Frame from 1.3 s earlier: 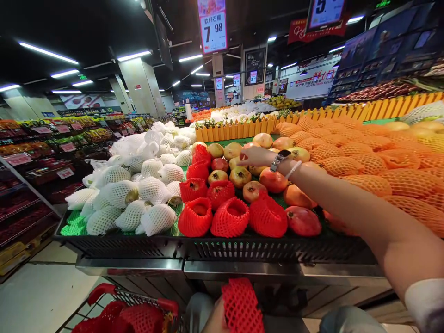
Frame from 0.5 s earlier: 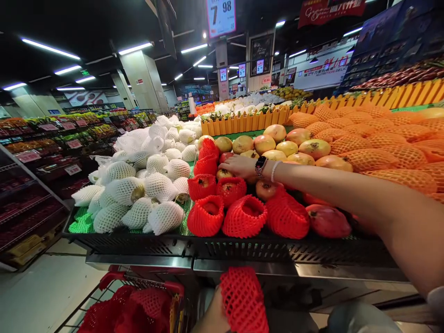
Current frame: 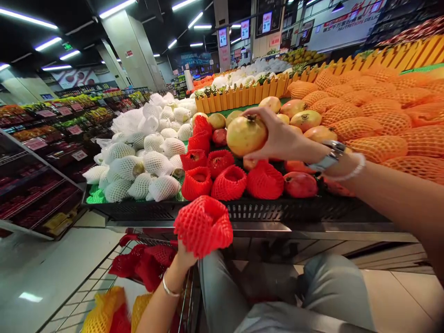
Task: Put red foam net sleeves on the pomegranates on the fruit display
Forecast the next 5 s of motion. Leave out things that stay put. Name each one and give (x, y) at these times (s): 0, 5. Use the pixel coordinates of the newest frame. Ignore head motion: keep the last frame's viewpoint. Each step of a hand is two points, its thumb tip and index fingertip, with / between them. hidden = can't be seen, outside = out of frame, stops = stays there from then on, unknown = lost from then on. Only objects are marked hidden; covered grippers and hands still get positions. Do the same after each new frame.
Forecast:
red foam net sleeve: (203, 225) (266, 252)
yellow pomegranate: (246, 134) (269, 241)
left hand: (205, 234)/(207, 219) (270, 220)/(259, 204)
right hand: (244, 156)/(239, 119) (297, 231)/(269, 228)

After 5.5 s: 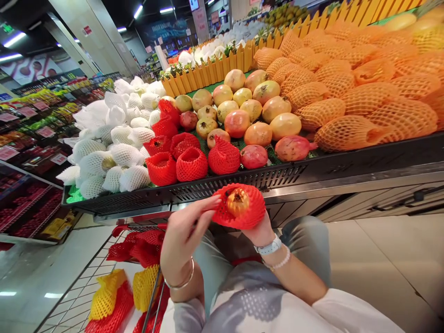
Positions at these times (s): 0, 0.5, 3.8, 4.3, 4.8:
red foam net sleeve: (237, 207) (211, 208) (178, 122) stops
yellow pomegranate: (238, 203) (215, 206) hidden hidden hidden
red foam net sleeve: hidden hidden hidden (165, 203) (206, 217)
left hand: (210, 219)/(206, 214) (235, 221)/(216, 210) (133, 249)/(131, 251) (148, 242)/(150, 239) (198, 243)/(200, 232)

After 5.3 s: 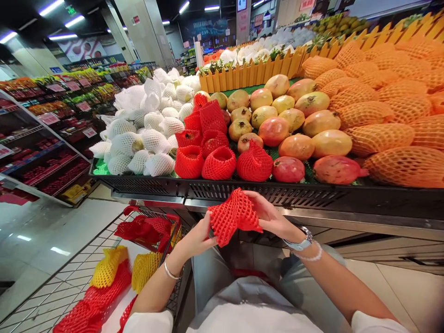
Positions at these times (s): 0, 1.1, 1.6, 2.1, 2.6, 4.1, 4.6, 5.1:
red foam net sleeve: (234, 216) (233, 221) (229, 227) (234, 235) (237, 231) hidden hidden (210, 219)
red pomegranate: (225, 117) (225, 117) (225, 117) (225, 117) (225, 117) hidden hidden (268, 103)
right hand: (252, 221)/(238, 196) (228, 240)/(225, 209) (246, 237)/(241, 244) (252, 224)/(249, 226) (253, 217)/(247, 220) (215, 96)/(220, 103) (216, 108)/(222, 105) (252, 120)/(271, 76)

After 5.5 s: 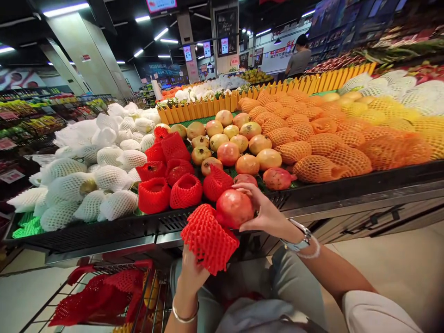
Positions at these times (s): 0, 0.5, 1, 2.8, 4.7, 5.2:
red foam net sleeve: (209, 239) (215, 232) (232, 241) (230, 261) (206, 259) (207, 264)
red pomegranate: (234, 208) (228, 216) (239, 225) (228, 261) (205, 257) (207, 263)
left hand: (213, 253)/(202, 236) (222, 236)/(210, 221) (196, 248)/(195, 240) (234, 284)/(218, 240) (204, 251)/(198, 233) unknown
right hand: (234, 233)/(231, 188) (240, 245)/(229, 197) (245, 235)/(242, 210) (234, 231)/(217, 238) (214, 259)/(210, 237) (226, 246)/(215, 229)

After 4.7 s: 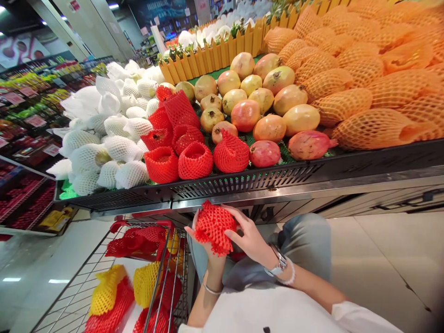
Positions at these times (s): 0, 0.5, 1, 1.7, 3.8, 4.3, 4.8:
red foam net sleeve: (216, 227) (216, 233) (211, 230) (199, 224) (219, 228) (207, 221) (226, 213)
red pomegranate: (216, 225) (217, 231) (214, 229) (202, 224) (221, 227) (213, 220) (226, 215)
right hand: (224, 228)/(220, 208) (237, 217)/(225, 201) (228, 215)/(227, 209) (230, 222)/(223, 207) (231, 203)/(221, 206) (235, 239)/(217, 207) (240, 200)/(223, 201)

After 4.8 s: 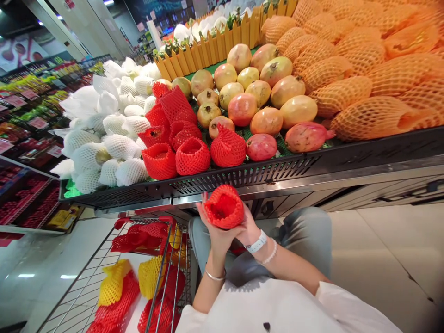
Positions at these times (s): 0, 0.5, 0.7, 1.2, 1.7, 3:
red foam net sleeve: (224, 207) (201, 207) (214, 202) (223, 203) (198, 209) (181, 174)
red pomegranate: (224, 209) (206, 207) (219, 203) (225, 204) (202, 209) (186, 175)
left hand: (246, 227)/(192, 202) (206, 220)/(185, 205) (217, 221)/(194, 204) (238, 214)/(202, 200) (210, 215)/(193, 206) (185, 180)/(180, 167)
right hand: (237, 193)/(221, 195) (237, 202)/(225, 190) (232, 203)/(223, 189) (235, 191)/(220, 193) (236, 203)/(227, 191) (231, 183)/(225, 169)

